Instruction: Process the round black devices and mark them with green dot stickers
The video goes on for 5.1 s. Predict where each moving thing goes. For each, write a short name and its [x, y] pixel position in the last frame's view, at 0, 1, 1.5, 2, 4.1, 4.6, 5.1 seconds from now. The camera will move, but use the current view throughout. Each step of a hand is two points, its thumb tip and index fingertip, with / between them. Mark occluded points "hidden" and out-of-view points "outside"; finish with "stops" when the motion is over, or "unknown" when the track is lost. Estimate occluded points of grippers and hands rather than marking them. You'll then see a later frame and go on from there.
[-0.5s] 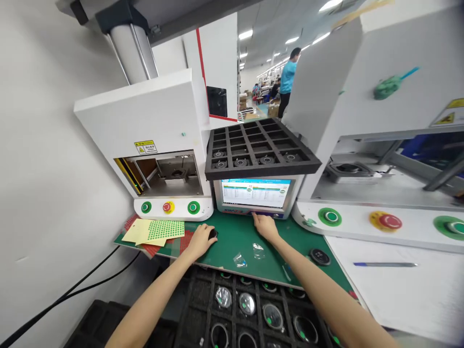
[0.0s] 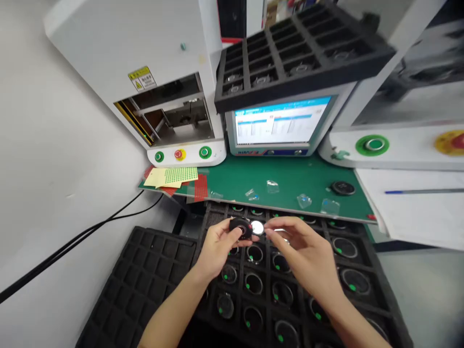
round black device: [241, 228] [263, 278] [258, 278] [253, 270] [240, 255] [204, 255] [213, 269]
clear film with blue tab: [304, 201] [304, 201] [304, 201] [304, 201] [261, 259] [207, 255] hidden
left hand: [245, 228]/[248, 225] [265, 288]/[271, 274] [260, 290]/[268, 277] [254, 280]/[260, 267] [241, 255]/[252, 259] [206, 261]/[206, 254] [210, 274]/[212, 264]
right hand: [269, 227]/[269, 226] [275, 283]/[279, 285] [271, 288]/[276, 293] [269, 276]/[266, 268] [250, 287]/[246, 287] [283, 277]/[283, 242] unknown

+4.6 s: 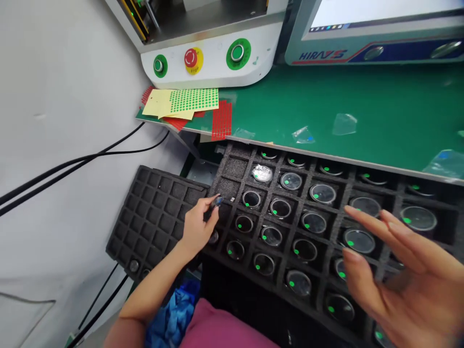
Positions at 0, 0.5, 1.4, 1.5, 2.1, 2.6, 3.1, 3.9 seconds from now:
round black device: [216, 204] [223, 217] [224, 211] stops
round black device: hidden hidden outside outside outside [335, 266] [312, 261] [313, 263]
left hand: [218, 210]/[218, 202] [220, 220]/[223, 212] [216, 212]/[224, 202] [215, 213]/[222, 202] [218, 215]/[230, 207] [341, 278]/[340, 259] [329, 277]/[325, 258] [327, 279]/[326, 262]

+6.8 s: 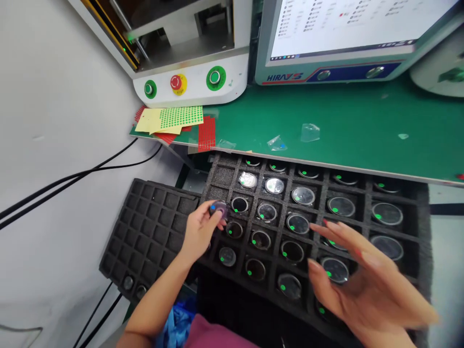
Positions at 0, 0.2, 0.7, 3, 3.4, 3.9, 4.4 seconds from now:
round black device: [218, 212] [214, 195] [219, 197] stops
round black device: hidden hidden hidden [204, 249] [267, 248] [251, 228] hidden
clear film with blue tab: hidden hidden hidden [199, 253] [270, 249] [322, 239] [315, 242]
left hand: [223, 211]/[223, 206] [211, 197]/[213, 191] [220, 202]/[220, 195] [193, 256]/[209, 229] [255, 251]/[270, 230] [257, 228]/[255, 220] [308, 252]/[302, 248]
right hand: [302, 256]/[361, 246] [278, 225]/[291, 209] [289, 217]/[299, 208] [269, 250]/[284, 227] [284, 249]/[310, 234] [333, 248]/[406, 238] [318, 256]/[395, 247]

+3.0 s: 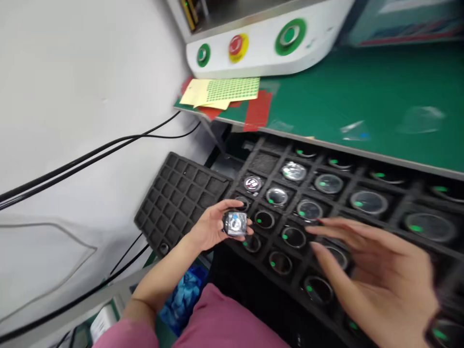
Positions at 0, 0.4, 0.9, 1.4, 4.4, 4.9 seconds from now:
round black device: [235, 223] [310, 239] [282, 219] hidden [285, 215] [285, 215]
round black device: hidden hidden hidden hidden [306, 255] [277, 227]
clear film with blue tab: [235, 223] [312, 240] [389, 249] [381, 250] outside outside
clear film with blue tab: hidden hidden hidden hidden [311, 258] outside
left hand: [225, 226]/[242, 207] [296, 238]/[319, 222] [290, 220]/[290, 213] [371, 256]/[362, 250] [292, 260]/[308, 244] [270, 226]/[282, 214]
right hand: [310, 243]/[337, 224] [334, 245]/[388, 236] [415, 262]/outside [383, 265]/outside [320, 251]/[372, 235] unknown

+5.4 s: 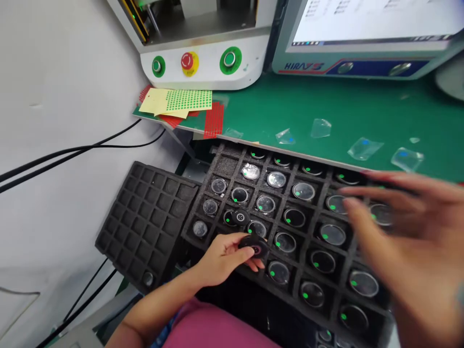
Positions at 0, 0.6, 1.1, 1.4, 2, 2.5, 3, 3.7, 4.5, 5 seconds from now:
round black device: [253, 247] [268, 241] [269, 250] [251, 224] [263, 247] [264, 247] [264, 244] [264, 238] [267, 245] [279, 249]
left hand: [257, 251]/[265, 252] [271, 265]/[262, 229] [281, 285]/[271, 218] [254, 246]/[261, 204] [267, 277]/[276, 225] [265, 268]/[273, 231] [269, 274]/[275, 231] [254, 243]/[288, 227] [277, 254]/[278, 249] [290, 260]/[287, 250]
right hand: [318, 220]/[355, 191] [278, 241]/[299, 214] [278, 237]/[277, 217] [279, 235]/[298, 226] [283, 251]/[298, 231] [274, 260]/[294, 234] [271, 257]/[290, 231] [292, 239]/[283, 213] [275, 237]/[279, 221] [289, 233]/[287, 225]

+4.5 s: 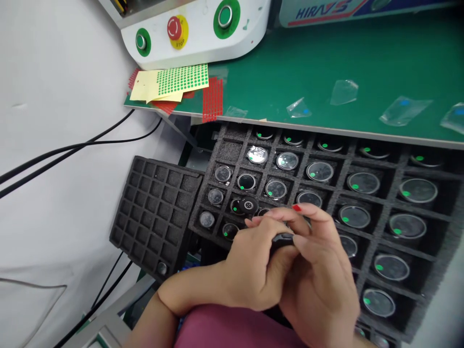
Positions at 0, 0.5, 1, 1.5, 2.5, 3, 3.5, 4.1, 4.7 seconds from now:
round black device: [249, 205] [249, 205] [249, 205] [249, 205] [281, 235] [280, 247] [296, 273] [297, 259] [299, 251]
round black device: [283, 241] [298, 245] [299, 231] [294, 206] [292, 202] stops
left hand: [295, 249]/[296, 243] [312, 256]/[307, 243] [307, 234]/[304, 231] [305, 213]/[293, 200] [291, 261]/[286, 223] [293, 299]/[302, 220] [310, 317]/[325, 245] [312, 305]/[314, 231] [295, 273]/[316, 226]
right hand: [292, 230]/[296, 211] [310, 225]/[306, 215] [333, 214]/[322, 208] [364, 218]/[369, 228] [293, 235]/[303, 208] [305, 234]/[302, 232] [308, 244]/[314, 248] [322, 246]/[327, 246] [308, 264]/[312, 277]

